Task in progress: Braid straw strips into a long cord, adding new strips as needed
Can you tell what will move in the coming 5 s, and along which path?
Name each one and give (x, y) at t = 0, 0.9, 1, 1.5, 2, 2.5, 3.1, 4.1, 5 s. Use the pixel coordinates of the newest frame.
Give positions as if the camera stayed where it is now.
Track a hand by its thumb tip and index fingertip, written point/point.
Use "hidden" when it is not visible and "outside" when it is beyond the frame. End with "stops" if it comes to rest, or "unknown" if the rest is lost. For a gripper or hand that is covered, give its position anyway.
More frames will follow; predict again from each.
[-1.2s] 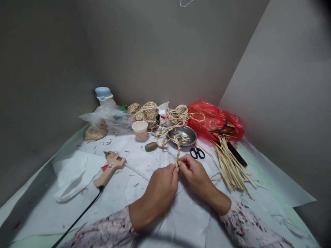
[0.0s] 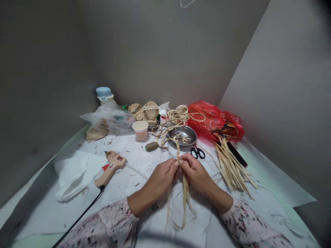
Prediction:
braided straw cord: (178, 151) (170, 151) (169, 151) (175, 150) (180, 152) (176, 152) (177, 152) (179, 150) (170, 151)
left hand: (178, 162)/(181, 172) (171, 161)/(171, 169) (171, 160)/(169, 169) (176, 160)/(175, 170) (183, 167)/(182, 177) (178, 166)/(178, 175) (177, 167)/(178, 177) (175, 160)/(176, 165) (173, 163)/(173, 173)
right hand: (179, 162)/(179, 165) (177, 167)/(172, 166) (176, 170)/(169, 165) (182, 162)/(180, 164) (181, 158)/(181, 169) (179, 165)/(177, 170) (180, 162)/(178, 166) (180, 158)/(181, 163) (178, 164)/(174, 169)

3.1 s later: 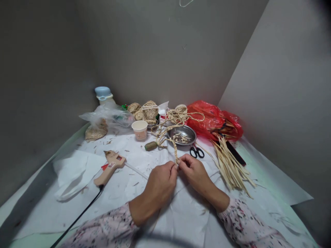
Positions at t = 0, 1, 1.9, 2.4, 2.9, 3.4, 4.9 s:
braided straw cord: (176, 152) (178, 149) (169, 150) (170, 149) (174, 149) (174, 151) (180, 148)
left hand: (176, 167)/(177, 176) (174, 159)/(175, 164) (172, 162)/(172, 172) (173, 157)/(173, 166) (177, 159)/(175, 170) (177, 165)/(174, 172) (177, 161)/(175, 165)
right hand: (179, 161)/(177, 166) (179, 157)/(180, 162) (177, 163)/(173, 168) (174, 180)/(167, 167) (178, 163)/(173, 166) (177, 164)/(175, 169) (181, 156)/(181, 160)

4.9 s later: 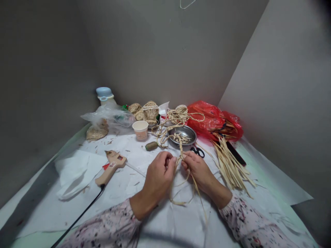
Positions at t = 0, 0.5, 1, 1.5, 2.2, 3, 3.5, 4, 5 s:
braided straw cord: (181, 148) (175, 151) (172, 150) (169, 149) (169, 148) (167, 149) (168, 149) (170, 149) (174, 150)
straw strip: hidden hidden hidden hidden hidden (195, 201) (194, 203) (165, 201) (162, 204)
left hand: (177, 161)/(176, 165) (182, 163)/(181, 173) (177, 161)/(175, 171) (173, 157)/(170, 166) (173, 158)/(173, 165) (174, 158)/(169, 164) (174, 157)/(165, 165) (176, 158)/(172, 165) (176, 163)/(175, 170)
right hand: (182, 156)/(182, 160) (179, 162)/(181, 167) (179, 161)/(177, 164) (173, 175)/(167, 173) (216, 157)/(216, 158) (185, 172)/(178, 170) (182, 179)/(175, 180) (179, 164)/(177, 160) (182, 164)/(175, 159)

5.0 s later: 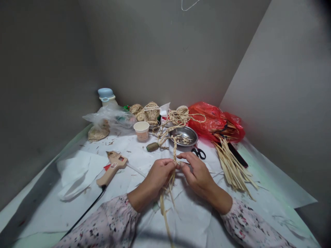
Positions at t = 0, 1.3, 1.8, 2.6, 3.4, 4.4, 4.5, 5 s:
braided straw cord: (175, 151) (180, 152) (181, 152) (182, 150) (178, 150) (170, 149) stops
straw strip: (163, 205) (163, 213) (156, 219) hidden hidden hidden hidden hidden
left hand: (178, 165)/(176, 171) (177, 168)/(178, 177) (178, 167)/(178, 174) (182, 178)/(183, 184) (180, 165)/(179, 175) (174, 160)/(172, 167) stops
right hand: (183, 165)/(177, 160) (181, 168)/(180, 172) (182, 164)/(181, 168) (181, 160)/(181, 163) (180, 163)/(180, 167) (174, 178)/(176, 179) (186, 168)/(190, 170) (220, 155)/(220, 156)

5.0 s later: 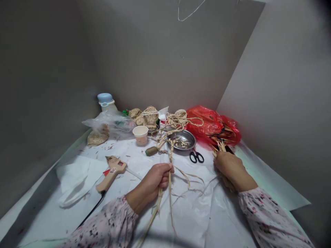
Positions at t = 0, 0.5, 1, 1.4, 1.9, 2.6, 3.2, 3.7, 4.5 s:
braided straw cord: (171, 154) (169, 153) (167, 153) (169, 154) (174, 155) (174, 156) (176, 156) (177, 156) (179, 155)
straw strip: hidden (184, 153) (172, 181) (161, 206) (162, 208) (170, 210) (170, 211) (169, 209) hidden
left hand: (174, 165)/(172, 172) (173, 164)/(172, 171) (172, 163)/(169, 169) (174, 165)/(170, 173) (178, 166)/(176, 175) (177, 169)/(174, 176) (179, 171)/(178, 179) (179, 170)/(177, 178) (175, 169)/(177, 176)
right hand: (218, 158)/(218, 159) (194, 165)/(190, 161) (182, 195)/(177, 196) (182, 195)/(176, 186) (177, 173)/(175, 170) (177, 171)/(176, 169) (180, 169)/(175, 170) (180, 170)/(175, 171) (181, 169)/(179, 171)

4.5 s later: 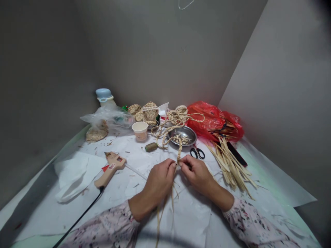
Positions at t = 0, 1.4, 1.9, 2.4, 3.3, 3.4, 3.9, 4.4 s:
braided straw cord: (179, 151) (179, 150) (178, 152) (169, 150) stops
straw strip: hidden hidden hidden hidden hidden (205, 139) (194, 203) (190, 198)
left hand: (175, 165)/(177, 172) (180, 164)/(183, 172) (177, 165)/(175, 175) (173, 160)/(171, 170) (171, 157)/(170, 164) (171, 157)/(170, 164) (172, 158)/(166, 165) (173, 159)/(169, 166)
right hand: (181, 165)/(179, 167) (180, 162)/(181, 167) (180, 164)/(176, 165) (176, 174)/(172, 174) (203, 167)/(208, 172) (200, 154)/(203, 159) (179, 179)/(175, 179) (176, 177)/(165, 170)

